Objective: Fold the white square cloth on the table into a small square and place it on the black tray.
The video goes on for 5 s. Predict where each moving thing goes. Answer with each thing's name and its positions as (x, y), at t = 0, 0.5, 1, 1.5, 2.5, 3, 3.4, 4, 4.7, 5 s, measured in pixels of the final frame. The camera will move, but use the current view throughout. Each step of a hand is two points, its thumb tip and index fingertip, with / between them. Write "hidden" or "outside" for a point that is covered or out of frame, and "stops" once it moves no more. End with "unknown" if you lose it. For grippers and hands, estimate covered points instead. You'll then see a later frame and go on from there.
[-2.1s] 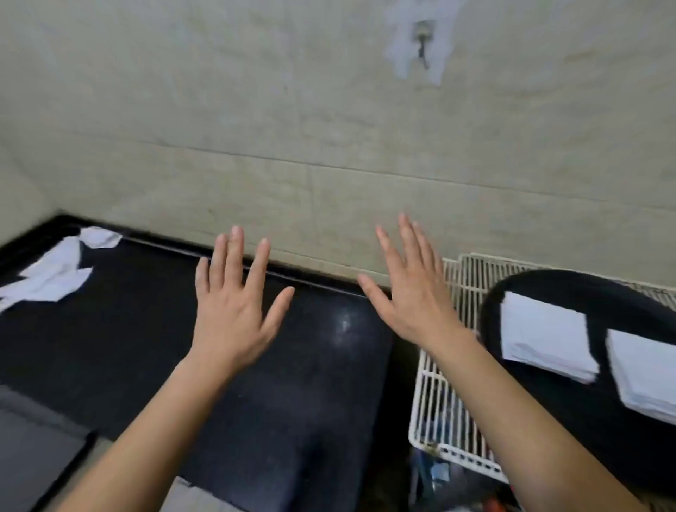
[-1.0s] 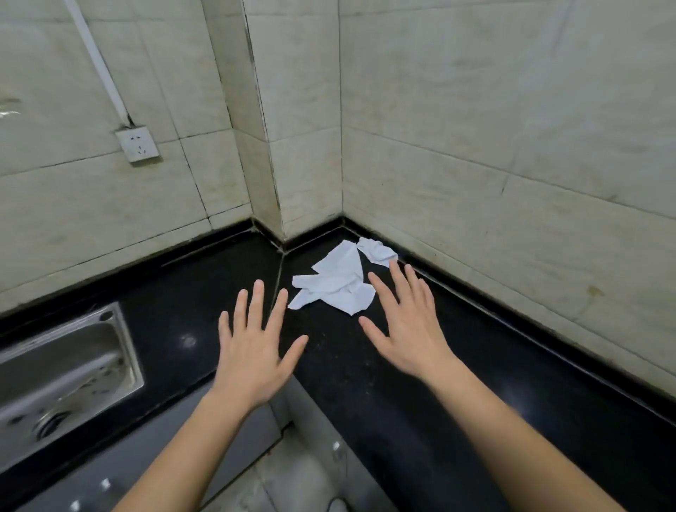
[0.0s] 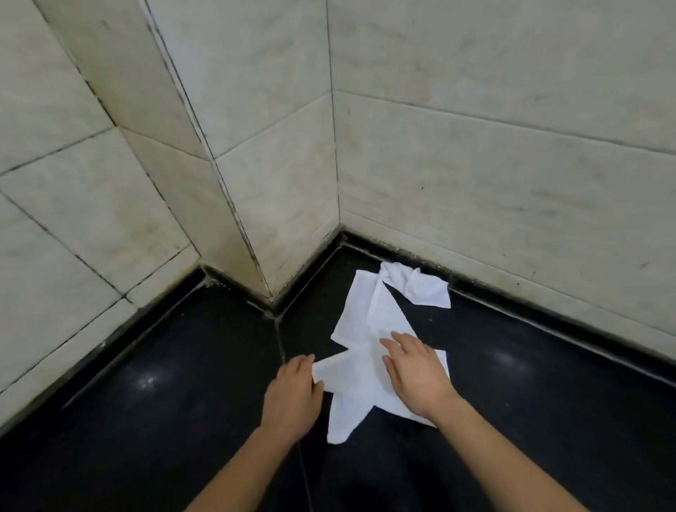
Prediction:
white square cloth: (354, 382) (356, 387) (305, 353) (257, 434) (274, 492) (259, 472) (261, 456) (251, 457) (265, 453) (270, 463)
left hand: (320, 376)/(310, 349) (314, 370)/(319, 364) (238, 360)/(238, 360) (177, 423)/(179, 417) outside (191, 511)/(189, 503) (191, 462)/(188, 456) (209, 469)/(202, 446) (232, 467)/(223, 432) (275, 418)/(298, 383)
right hand: (388, 354)/(383, 333) (381, 371)/(377, 358) (338, 341)/(348, 334) (308, 371)/(305, 375) outside (309, 449)/(312, 443) (299, 407)/(305, 407) (279, 429)/(281, 403) (292, 445)/(306, 412) (309, 446)/(328, 439)

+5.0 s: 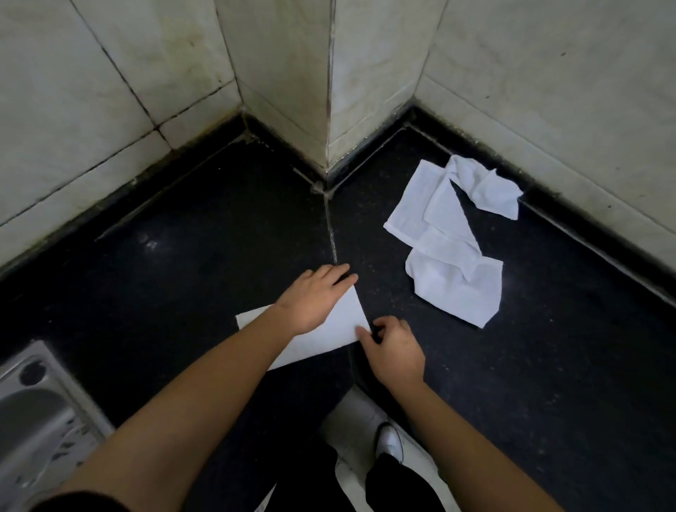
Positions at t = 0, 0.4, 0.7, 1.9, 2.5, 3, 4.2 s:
white square cloth: (315, 334) (322, 338) (312, 324) (323, 342) (322, 325) (319, 309) (317, 312)
left hand: (326, 295)/(355, 267) (334, 293)/(357, 285) (335, 273)/(339, 270) (322, 417)/(313, 382) (307, 361)/(306, 361) (292, 297)/(286, 299) (296, 328)/(286, 310)
right hand: (361, 326)/(376, 323) (368, 327)/(374, 330) (366, 309)/(373, 298) (363, 393)/(361, 388) (354, 349)/(364, 345) (339, 281)/(343, 279) (344, 322)/(343, 295)

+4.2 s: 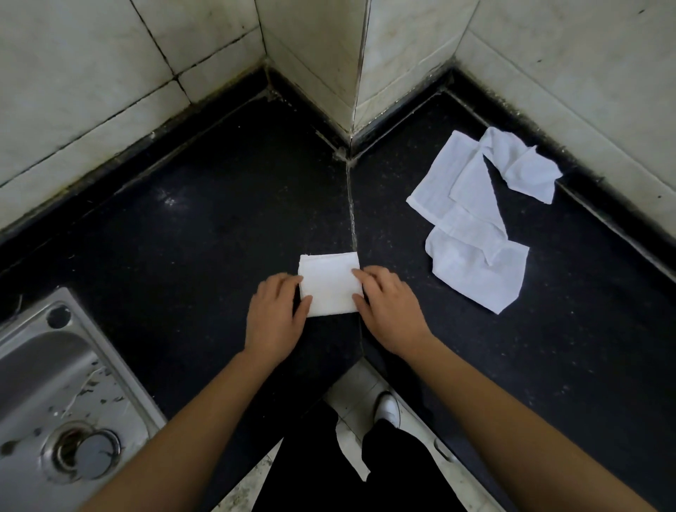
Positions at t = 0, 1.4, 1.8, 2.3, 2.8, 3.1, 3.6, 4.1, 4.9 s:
white square cloth: (330, 284) (338, 316) (337, 322) (360, 293) (512, 421) outside outside hidden hidden
left hand: (308, 298)/(298, 279) (329, 299)/(323, 266) (323, 307)/(321, 304) (350, 300)/(357, 283) (565, 433)/(564, 430) outside unknown
right hand: (356, 295)/(357, 269) (357, 310)/(365, 304) (354, 311)/(356, 308) (403, 296)/(385, 289) (604, 507)/(603, 459) outside unknown

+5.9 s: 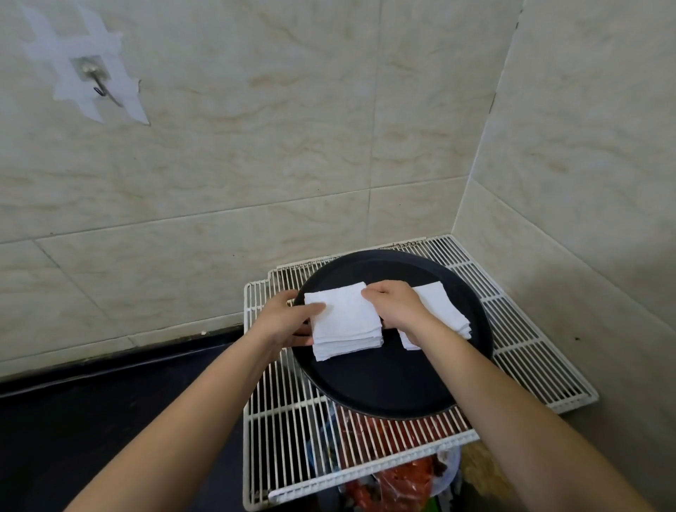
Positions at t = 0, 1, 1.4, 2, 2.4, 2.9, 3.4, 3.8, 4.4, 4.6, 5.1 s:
white square cloth: (343, 311) (358, 305) (358, 305) hidden hidden hidden hidden hidden hidden hidden hidden
left hand: (321, 306)/(304, 296) (172, 370)/(142, 321) outside unknown
right hand: (368, 294)/(374, 300) (257, 306)/(263, 261) outside unknown

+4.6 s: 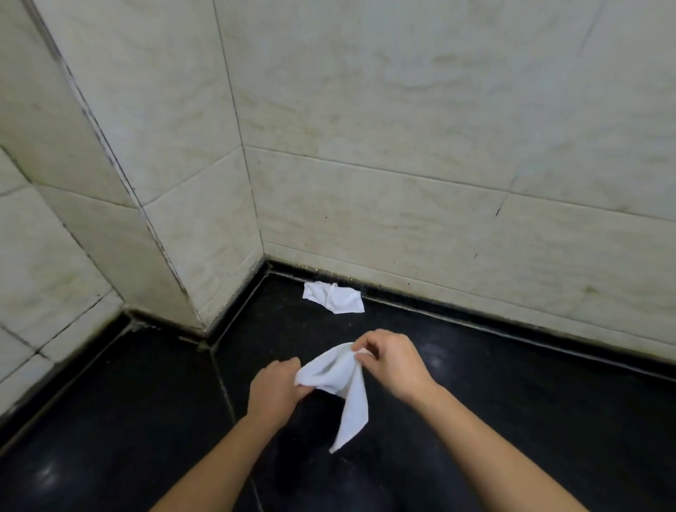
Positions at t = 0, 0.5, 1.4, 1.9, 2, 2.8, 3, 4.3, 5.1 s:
white square cloth: (330, 372) (288, 417) outside outside outside outside outside outside (166, 446)
white square cloth: (352, 417) (355, 471) stops
left hand: (320, 383)/(294, 383) (248, 413)/(232, 420) outside outside outside outside outside (174, 493)/(204, 448) (116, 437)/(124, 426)
right hand: (362, 356)/(353, 352) (332, 357)/(325, 352) outside (209, 486)/(204, 483) (201, 475)/(198, 471) outside/(164, 496) outside/(173, 498) (220, 492)/(229, 481) (176, 416)/(171, 408)

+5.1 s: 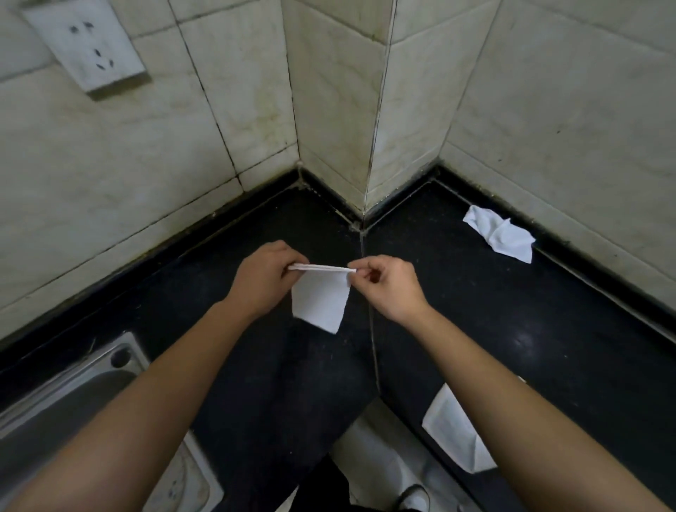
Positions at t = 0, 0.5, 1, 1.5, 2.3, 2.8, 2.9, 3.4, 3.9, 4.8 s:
white square cloth: (321, 296) (313, 367) (311, 382) (305, 364) (300, 355) (302, 360) (304, 359) (308, 371) (309, 354) (430, 326)
left hand: (300, 270)/(306, 265) (301, 442)/(309, 430) (308, 452)/(302, 442) (290, 373)/(290, 372) (280, 362)/(268, 352) (296, 388)/(283, 358) (295, 383)/(283, 354) (303, 347)/(322, 337) (299, 336)/(304, 334) (414, 291)/(422, 293)
right hand: (352, 277)/(348, 268) (358, 407)/(354, 400) (351, 426)/(347, 403) (324, 347)/(328, 347) (319, 337)/(319, 334) (317, 370)/(313, 345) (319, 368)/(323, 339) (329, 369)/(340, 364) (320, 375)/(337, 344) (454, 308)/(447, 308)

